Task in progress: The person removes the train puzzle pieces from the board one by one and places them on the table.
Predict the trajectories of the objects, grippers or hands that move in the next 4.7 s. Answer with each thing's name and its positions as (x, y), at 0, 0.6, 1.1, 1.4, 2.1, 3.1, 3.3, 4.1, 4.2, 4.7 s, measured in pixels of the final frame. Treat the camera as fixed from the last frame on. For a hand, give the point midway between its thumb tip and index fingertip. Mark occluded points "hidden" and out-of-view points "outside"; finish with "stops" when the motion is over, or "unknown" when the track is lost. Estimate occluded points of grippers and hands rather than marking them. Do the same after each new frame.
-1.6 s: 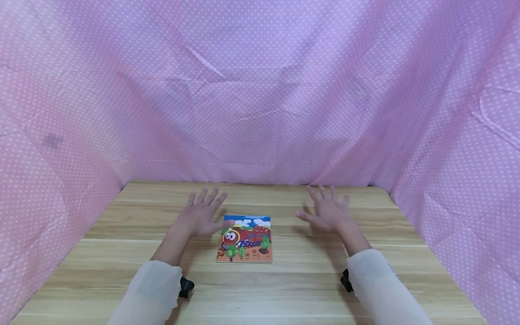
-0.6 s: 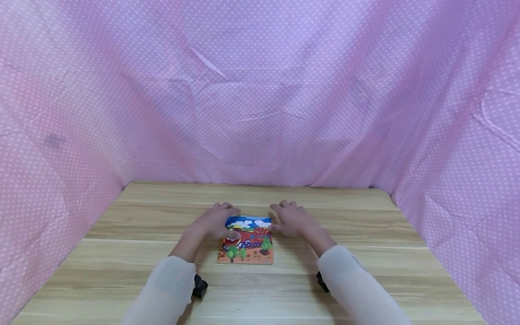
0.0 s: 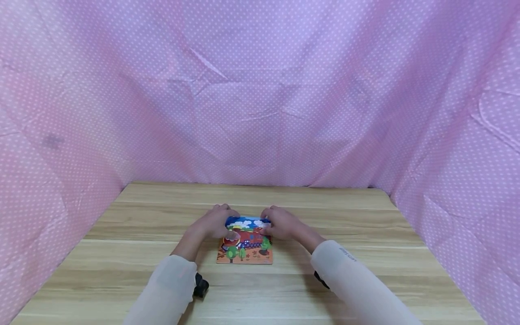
puzzle piece with white cloud and red patch: (262, 225) (262, 225) (262, 225) (262, 225) (260, 223) (261, 223) (260, 223) (272, 215) (276, 214) (300, 208)
right hand: (259, 227) (259, 228) (259, 228) (259, 228) (260, 227) (260, 222) (261, 220) (276, 212) (281, 211) (305, 205)

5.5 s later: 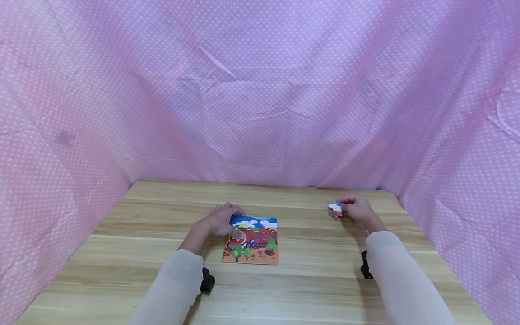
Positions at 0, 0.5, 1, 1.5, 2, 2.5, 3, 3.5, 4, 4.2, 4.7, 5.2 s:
right hand: (339, 207) (345, 209) (322, 203) (288, 208) (266, 221) (258, 229) (258, 228) (259, 229) (259, 229) (259, 228) (259, 228) (259, 224)

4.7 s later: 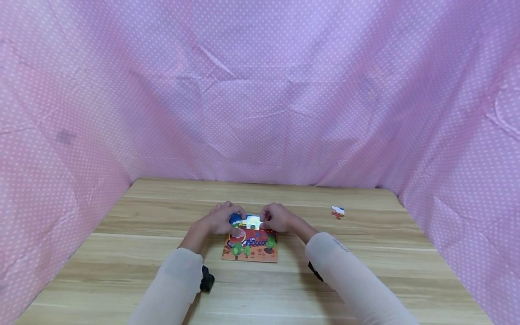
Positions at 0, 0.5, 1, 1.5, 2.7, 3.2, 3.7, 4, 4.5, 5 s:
puzzle piece with white cloud and blue sky: (253, 222) (253, 220) (258, 216) (274, 206) (315, 204) (318, 206) (321, 207) stops
right hand: (259, 226) (259, 222) (267, 215) (281, 205) (323, 201) (325, 204) stops

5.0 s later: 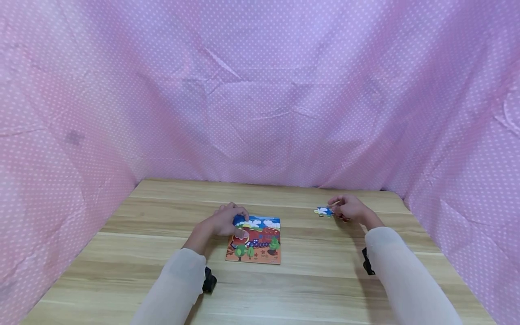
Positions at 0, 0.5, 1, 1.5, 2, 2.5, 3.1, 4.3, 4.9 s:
right hand: (331, 208) (321, 205) (294, 211) (270, 220) (255, 224) (246, 228) stops

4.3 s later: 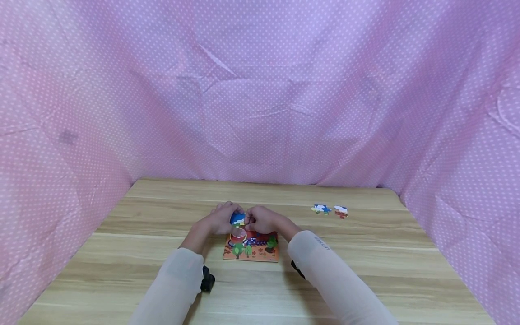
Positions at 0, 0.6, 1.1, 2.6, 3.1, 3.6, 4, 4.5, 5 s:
puzzle piece with blue corner and yellow-green patch: (238, 219) (238, 219) (239, 219) (251, 221) (251, 219) (254, 216) (253, 215) (270, 215) (283, 213)
right hand: (243, 229) (243, 228) (244, 227) (257, 220) (250, 220) (252, 218) (255, 214) (272, 210) (284, 208)

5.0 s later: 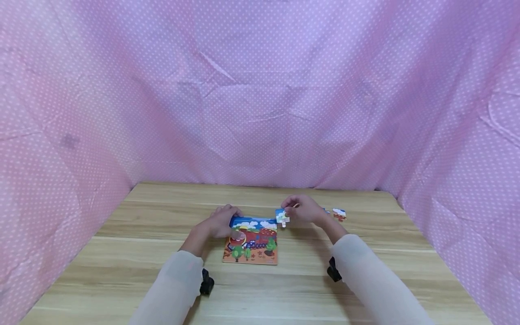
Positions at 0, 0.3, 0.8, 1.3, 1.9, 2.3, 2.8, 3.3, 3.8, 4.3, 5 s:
puzzle piece with blue corner and yellow-green patch: (282, 216) (288, 214) (299, 210) stops
right hand: (283, 211) (291, 208) (301, 205) (303, 204) (301, 204) (301, 204) (302, 205) (298, 202) (283, 212) (271, 225) (259, 241)

